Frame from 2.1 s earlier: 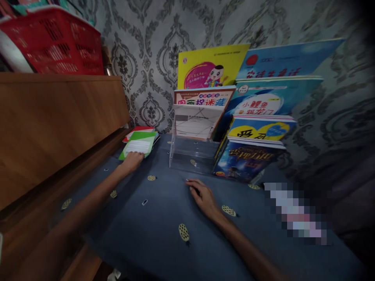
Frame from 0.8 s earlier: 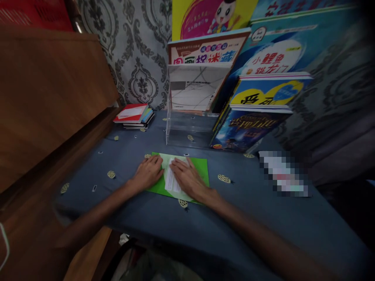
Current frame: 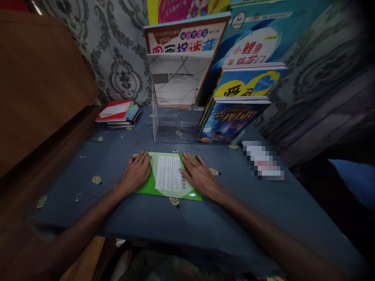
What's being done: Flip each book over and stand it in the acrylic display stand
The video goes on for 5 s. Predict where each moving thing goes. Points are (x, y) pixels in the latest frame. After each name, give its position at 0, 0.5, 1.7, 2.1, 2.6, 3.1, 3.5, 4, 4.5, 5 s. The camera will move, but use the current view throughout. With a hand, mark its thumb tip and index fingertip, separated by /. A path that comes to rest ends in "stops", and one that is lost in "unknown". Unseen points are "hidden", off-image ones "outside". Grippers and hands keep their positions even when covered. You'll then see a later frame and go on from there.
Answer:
green picture book: (168, 175) (167, 175) (174, 176) (175, 176) (174, 177) (176, 176) (175, 174) (165, 172) (164, 178) (176, 175)
left hand: (148, 166)/(151, 158) (140, 172)/(145, 165) (159, 161)/(165, 152) (156, 183)/(161, 173) (157, 220)/(166, 207) (200, 225)/(205, 211) (198, 223)/(205, 211) (174, 206)/(173, 191) (151, 201)/(166, 195) (151, 165)/(163, 141)
right hand: (180, 170)/(178, 157) (184, 170)/(182, 158) (195, 208)/(189, 198) (193, 207)/(189, 198) (193, 210)/(186, 197) (207, 191)/(196, 178) (188, 158)/(183, 150) (194, 178)/(192, 168) (185, 204)/(182, 190) (193, 190)/(181, 184)

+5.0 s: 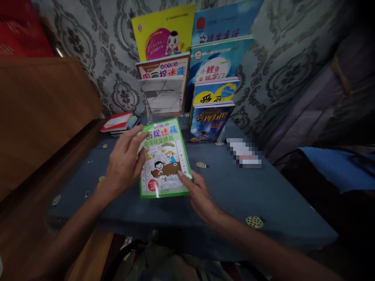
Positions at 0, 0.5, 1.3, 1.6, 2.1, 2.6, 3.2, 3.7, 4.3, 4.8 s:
green picture book: (163, 158) (161, 175) (157, 176) stops
left hand: (144, 151)/(151, 133) (160, 172)/(161, 169) (174, 172)/(172, 173) (169, 168)/(169, 172) (168, 168)/(169, 173) (176, 176)/(174, 175) (161, 202)/(171, 199) (153, 215)/(169, 211) (153, 181)/(159, 171) (152, 162)/(153, 153)
right hand: (177, 170)/(170, 170) (168, 192)/(167, 191) (187, 165)/(187, 170) (189, 165)/(188, 169) (189, 165)/(188, 169) (182, 167)/(174, 164) (176, 166)/(172, 160) (169, 189)/(170, 164) (166, 210)/(166, 176) (163, 178)/(170, 160)

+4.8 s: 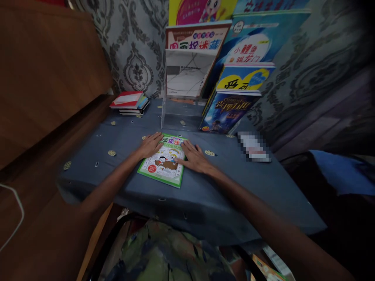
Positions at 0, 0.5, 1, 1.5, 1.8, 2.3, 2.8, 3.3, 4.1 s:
green picture book: (165, 158) (165, 160) (166, 160) (168, 159) (166, 157) (167, 157) (168, 156) (166, 157) (173, 151)
left hand: (161, 143)/(163, 136) (162, 143)/(163, 136) (166, 141)/(168, 139) (190, 144)/(181, 140) (189, 146)/(185, 142) (185, 139)/(180, 145) (187, 141)/(181, 146) (182, 143)/(182, 140) (187, 159)/(186, 155)
right hand: (173, 159)/(179, 144) (174, 152)/(179, 141) (192, 143)/(186, 137) (196, 142)/(189, 135) (197, 141)/(191, 133) (198, 140)/(194, 131) (198, 139)/(195, 129) (189, 145)/(186, 138) (184, 139)/(181, 133)

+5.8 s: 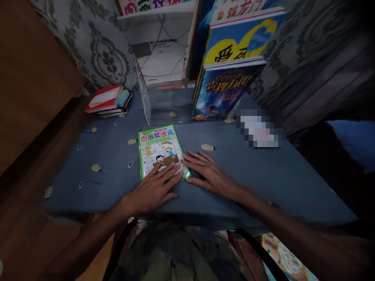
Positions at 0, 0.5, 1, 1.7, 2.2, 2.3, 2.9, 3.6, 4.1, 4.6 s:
green picture book: (162, 154) (160, 154) (160, 154) (161, 156) (164, 157) (163, 156) (160, 158) (161, 158) (163, 151) (161, 132)
left hand: (177, 195)/(183, 174) (161, 205)/(165, 175) (158, 191)/(163, 169) (153, 147)/(149, 136) (151, 146)/(148, 135) (151, 146)/(148, 135) (148, 146)/(145, 135) unknown
right hand: (186, 179)/(178, 161) (178, 196)/(170, 172) (186, 200)/(179, 177) (159, 165)/(154, 154) (159, 139)/(164, 129) (161, 143)/(168, 131) (163, 157)/(170, 142) (164, 157)/(168, 142) (174, 140)/(170, 134) (179, 133)/(181, 115)

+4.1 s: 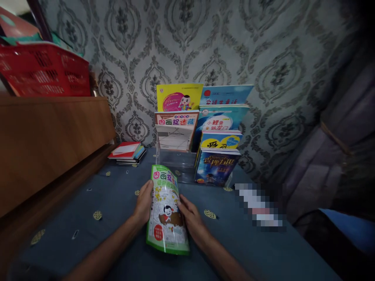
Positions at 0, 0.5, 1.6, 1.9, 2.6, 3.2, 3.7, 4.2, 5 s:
green picture book: (167, 209) (169, 190) (173, 177) (175, 157) (175, 121) (176, 127) stops
left hand: (155, 178)/(156, 182) (155, 179)/(157, 174) (156, 182)/(160, 171) (156, 152)/(159, 146) (158, 129)/(159, 120) (159, 134)/(159, 128) (160, 131)/(159, 129) (161, 129)/(160, 127) (161, 124)/(163, 125)
right hand: (178, 199)/(174, 192) (183, 195)/(185, 178) (190, 186)/(188, 185) (192, 162)/(191, 160) (194, 128)/(191, 125) (195, 129)/(191, 127) unknown

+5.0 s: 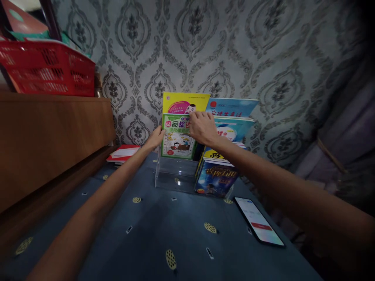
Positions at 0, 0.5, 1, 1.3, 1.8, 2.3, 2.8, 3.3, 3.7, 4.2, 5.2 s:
red picture book: (124, 153) (124, 153) (124, 153) (124, 153) (124, 153) (125, 153) (125, 153) (125, 156) (122, 168) (137, 217) (174, 242)
left hand: (165, 130)/(166, 131) (164, 129)/(168, 128) (166, 132)/(167, 130) (164, 137)/(164, 135) (165, 139)/(163, 134) (136, 163)/(133, 155) (126, 162)/(129, 159) (125, 167)/(129, 165) (124, 185)/(127, 184) (150, 248)/(148, 244) (164, 228)/(165, 213)
right hand: (190, 124)/(188, 117) (193, 123)/(189, 115) (193, 128)/(191, 113) (192, 129)/(190, 114) (192, 130)/(191, 114) (180, 165)/(170, 150) (164, 220)/(157, 212) (165, 220)/(158, 213) (165, 221)/(158, 214) (166, 214)/(158, 207) (169, 220)/(160, 208)

